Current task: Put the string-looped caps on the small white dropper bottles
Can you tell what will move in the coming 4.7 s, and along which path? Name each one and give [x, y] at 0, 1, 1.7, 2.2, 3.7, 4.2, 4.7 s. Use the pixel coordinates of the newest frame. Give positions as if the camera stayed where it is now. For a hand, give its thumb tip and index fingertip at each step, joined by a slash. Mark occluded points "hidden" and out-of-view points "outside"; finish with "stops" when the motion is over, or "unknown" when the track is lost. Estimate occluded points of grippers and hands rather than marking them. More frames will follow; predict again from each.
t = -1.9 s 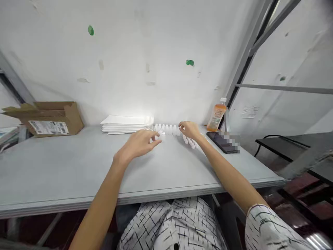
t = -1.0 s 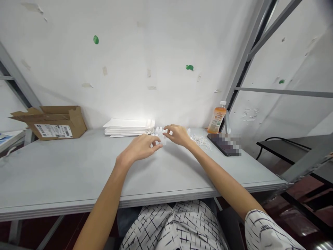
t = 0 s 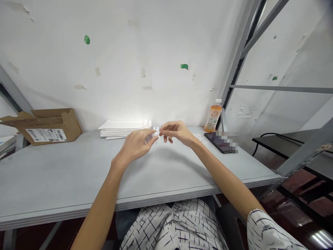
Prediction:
small white dropper bottle: [156, 134] [155, 137] [154, 135] [153, 134] [152, 128] [155, 131] [154, 135]
left hand: [158, 136]/[157, 139] [158, 138]/[152, 146] [156, 136]/[152, 145] [155, 135]/[153, 140] [158, 130]/[155, 134] [157, 133]/[162, 132] [159, 137]/[160, 129]
right hand: [161, 133]/[161, 133] [160, 135]/[156, 136] [159, 134]/[157, 135] [165, 133]/[162, 134] [155, 143]/[153, 146] [162, 126]/[161, 136] [159, 131]/[163, 137]

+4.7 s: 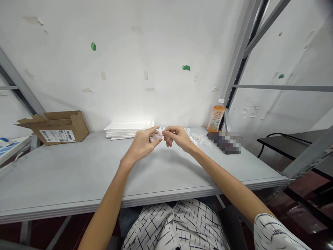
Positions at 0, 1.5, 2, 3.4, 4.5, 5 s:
left hand: [162, 137]/[163, 130] [161, 139]/[161, 138] [161, 140]/[161, 140] [162, 133]/[160, 140] [163, 135]/[162, 137] [163, 135]/[162, 137]
right hand: [162, 132]/[165, 137] [161, 132]/[165, 138] [160, 133]/[165, 141] [164, 133]/[161, 133] [164, 133]/[162, 125] [164, 133]/[161, 131]

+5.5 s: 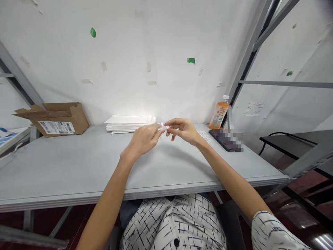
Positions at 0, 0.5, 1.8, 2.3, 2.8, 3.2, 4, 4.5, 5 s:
right hand: [166, 131]/[164, 127] [167, 130]/[167, 127] [190, 140]/[189, 138] [190, 145]/[190, 146] [194, 141]/[190, 142] [194, 140]/[189, 141] stops

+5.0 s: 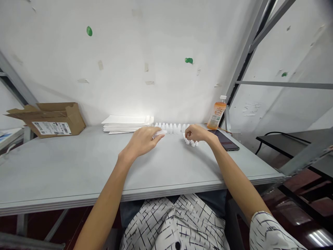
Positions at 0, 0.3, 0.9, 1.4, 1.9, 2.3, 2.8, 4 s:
small white dropper bottle: [160, 133] [161, 133] [161, 132] [162, 133] [161, 132] [161, 132] [162, 133] [151, 130]
small white cap with string loop: hidden [187, 134] [168, 132] [166, 133] [166, 132] [166, 131] [167, 131] [155, 128]
left hand: [163, 134]/[161, 136] [163, 134]/[162, 136] [165, 134]/[165, 132] [162, 134]/[165, 131] [162, 134]/[164, 131] [162, 136]/[164, 132] [166, 136]/[165, 136] [154, 130]/[152, 133]
right hand: [190, 139]/[187, 140] [189, 137]/[188, 140] [168, 134]/[166, 132] [166, 136]/[164, 134] [167, 134]/[164, 136] [167, 131]/[165, 136] [168, 128]/[169, 133] [200, 110]/[195, 112]

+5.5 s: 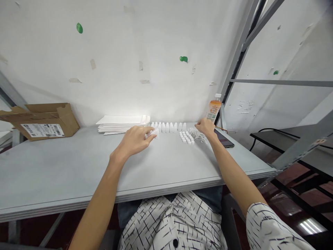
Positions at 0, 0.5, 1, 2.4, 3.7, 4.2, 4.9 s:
small white dropper bottle: [153, 133] [156, 136] [160, 135] [180, 127] hidden hidden hidden
small white cap with string loop: [157, 131] [160, 135] [163, 133] [180, 123] hidden hidden hidden
left hand: [155, 134]/[155, 133] [158, 138]/[159, 134] [162, 137]/[161, 137] [158, 136]/[156, 141] [154, 134]/[153, 139] [154, 134]/[153, 139] [153, 132]/[152, 137]
right hand: [198, 126]/[197, 125] [168, 129]/[168, 130] [164, 134]/[165, 133] [184, 123]/[181, 123] [164, 120]/[163, 120] [162, 129]/[159, 123] [161, 129]/[157, 127]

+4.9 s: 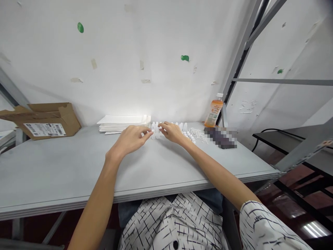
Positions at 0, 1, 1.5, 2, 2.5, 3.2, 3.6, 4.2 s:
small white dropper bottle: [158, 133] [158, 128] [155, 127] [155, 129] [155, 129] [156, 128] [154, 129] [151, 128]
left hand: [153, 132]/[152, 137] [158, 130]/[153, 133] [154, 128]/[155, 125] [156, 130]/[155, 129] [155, 128]/[154, 129] [158, 130]/[158, 126] [160, 130]/[157, 127] [150, 120]/[149, 126]
right hand: [162, 129]/[158, 127] [161, 122]/[161, 124] [159, 124]/[159, 128] [160, 129]/[156, 130] [160, 127]/[156, 129] [164, 121]/[162, 117] [156, 124]/[159, 130] [155, 127]/[156, 129]

